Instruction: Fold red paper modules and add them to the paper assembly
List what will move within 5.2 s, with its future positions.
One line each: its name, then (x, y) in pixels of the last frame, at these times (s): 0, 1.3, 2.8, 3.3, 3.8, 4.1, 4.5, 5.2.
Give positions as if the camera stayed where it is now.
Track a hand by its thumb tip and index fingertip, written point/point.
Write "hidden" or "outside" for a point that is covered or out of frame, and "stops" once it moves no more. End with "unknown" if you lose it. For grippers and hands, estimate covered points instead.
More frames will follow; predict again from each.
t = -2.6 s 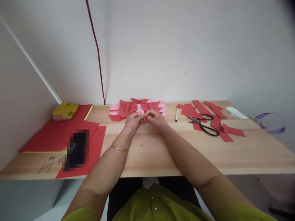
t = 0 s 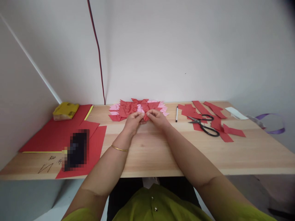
left hand: (146, 114)/(145, 116) (147, 115)/(145, 116) (149, 119)/(145, 122) (144, 115)/(144, 115) stops
right hand: (147, 113)/(148, 116) (147, 114)/(147, 116) (147, 112)/(147, 115) (145, 115)/(146, 117) (144, 117)/(146, 118) (145, 116)/(146, 118) (142, 120)/(146, 121) (142, 120)/(145, 122)

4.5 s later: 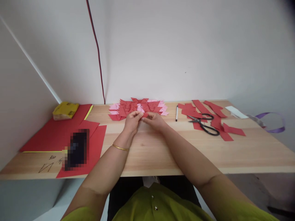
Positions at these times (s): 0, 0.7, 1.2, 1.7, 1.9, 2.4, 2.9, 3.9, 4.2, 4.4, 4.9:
left hand: (144, 113)/(142, 115) (145, 113)/(143, 116) (142, 113)/(140, 115) (143, 113)/(141, 116) (144, 114)/(141, 116) (146, 115)/(144, 115) (147, 115)/(145, 121) (145, 115)/(144, 117) (144, 115)/(142, 117) (141, 114)/(139, 116) (144, 116)/(142, 118)
right hand: (142, 119)/(146, 121) (142, 120)/(145, 122) (142, 118)/(144, 122) (146, 113)/(145, 118) (145, 114)/(146, 117) (146, 112)/(148, 113) (146, 113)/(148, 116) (146, 115)/(146, 114) (147, 117)/(145, 115) (145, 121)/(143, 114) (146, 120)/(145, 116)

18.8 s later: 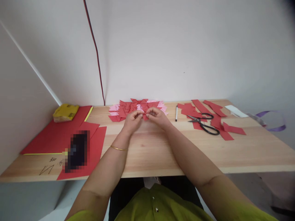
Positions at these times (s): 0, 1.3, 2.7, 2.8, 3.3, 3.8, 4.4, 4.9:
left hand: (143, 116)/(144, 114) (143, 115)/(144, 115) (144, 116)/(141, 110) (145, 116)/(142, 109) (144, 116)/(142, 120) (144, 116)/(140, 120) (143, 114)/(143, 116) (143, 116)/(144, 115)

